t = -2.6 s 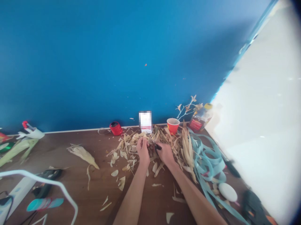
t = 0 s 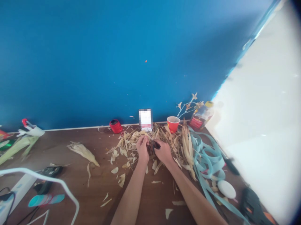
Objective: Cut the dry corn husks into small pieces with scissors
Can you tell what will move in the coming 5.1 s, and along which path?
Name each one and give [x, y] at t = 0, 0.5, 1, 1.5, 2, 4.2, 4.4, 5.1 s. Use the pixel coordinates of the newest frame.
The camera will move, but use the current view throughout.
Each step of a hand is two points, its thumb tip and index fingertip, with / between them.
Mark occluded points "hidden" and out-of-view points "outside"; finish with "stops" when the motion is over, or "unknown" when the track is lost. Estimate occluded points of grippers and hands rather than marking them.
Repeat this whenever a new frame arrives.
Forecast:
black-handled scissors: [155, 144] [155, 145] [154, 144] [154, 145] [154, 146] [161, 142] [161, 141] [167, 139]
small dry corn husk piece: [146, 138] [146, 139] [146, 138] [144, 138] [142, 138] [150, 138] [150, 137] [158, 138]
left hand: [146, 137]/[148, 138] [147, 137]/[147, 142] [146, 137]/[147, 141] [144, 136]/[146, 141] [142, 136]/[144, 140] [152, 138]/[151, 138] [153, 138]/[152, 138] [158, 140]/[158, 141]
right hand: [155, 147]/[152, 141] [155, 148]/[151, 142] [156, 149]/[150, 141] [156, 149]/[150, 142] [156, 150]/[150, 145] [157, 142]/[157, 137] [158, 141]/[158, 136] [161, 138]/[163, 134]

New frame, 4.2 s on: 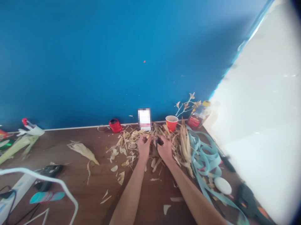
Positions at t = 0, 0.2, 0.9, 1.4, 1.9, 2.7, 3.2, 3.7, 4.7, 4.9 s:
black-handled scissors: [159, 141] [160, 139] [165, 137] [163, 138] [154, 143] stops
small dry corn husk piece: [149, 137] [149, 136] [156, 137] [155, 136] [146, 136] [145, 135] [145, 135] stops
left hand: [151, 137]/[149, 137] [152, 137]/[151, 136] [156, 139]/[157, 140] [154, 138]/[154, 138] [146, 135]/[147, 137] [146, 135]/[147, 137] [146, 135]/[146, 137] stops
right hand: [156, 140]/[155, 136] [157, 140]/[156, 135] [159, 136]/[161, 132] [158, 137]/[159, 133] [154, 146]/[151, 140] [155, 147]/[151, 141] [155, 147]/[150, 141] [155, 147]/[150, 140] [156, 147]/[150, 143] [157, 147]/[151, 143]

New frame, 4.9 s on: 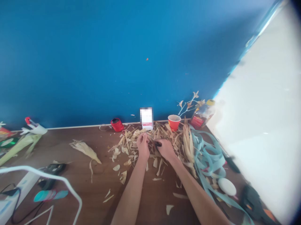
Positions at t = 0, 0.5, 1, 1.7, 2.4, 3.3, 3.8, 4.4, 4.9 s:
black-handled scissors: [156, 143] [158, 141] [160, 140] [160, 140] [160, 139] [165, 138] [165, 137] [157, 142] [156, 143]
small dry corn husk piece: [145, 135] [144, 134] [148, 134] [148, 134] [148, 134] [156, 136] [157, 135] [149, 134] [147, 135]
left hand: [146, 134]/[147, 135] [146, 134]/[147, 135] [149, 134]/[149, 132] [149, 134]/[150, 135] [149, 134]/[150, 135] [158, 138]/[153, 132] [157, 137]/[159, 138] [150, 134]/[151, 136] [149, 134]/[150, 138]
right hand: [159, 146]/[153, 143] [161, 144]/[156, 142] [157, 142]/[155, 136] [159, 142]/[156, 136] [158, 142]/[156, 136] [159, 138]/[160, 132] [160, 137]/[161, 132] [158, 145]/[154, 139] [158, 146]/[153, 140]

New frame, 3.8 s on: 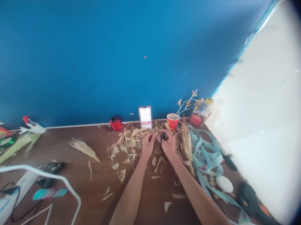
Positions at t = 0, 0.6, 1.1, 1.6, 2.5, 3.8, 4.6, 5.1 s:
black-handled scissors: [164, 136] [156, 141] [155, 141] [155, 141] [155, 141] stops
small dry corn husk piece: [156, 134] [148, 133] [146, 133] [146, 133] hidden [149, 136] [147, 135] [148, 134]
left hand: [156, 135]/[157, 137] [149, 133]/[150, 135] stops
right hand: [159, 136]/[160, 131] [157, 144]/[152, 138] [157, 145]/[152, 139] [157, 145]/[153, 138] [158, 145]/[154, 140] [157, 142]/[154, 137] stops

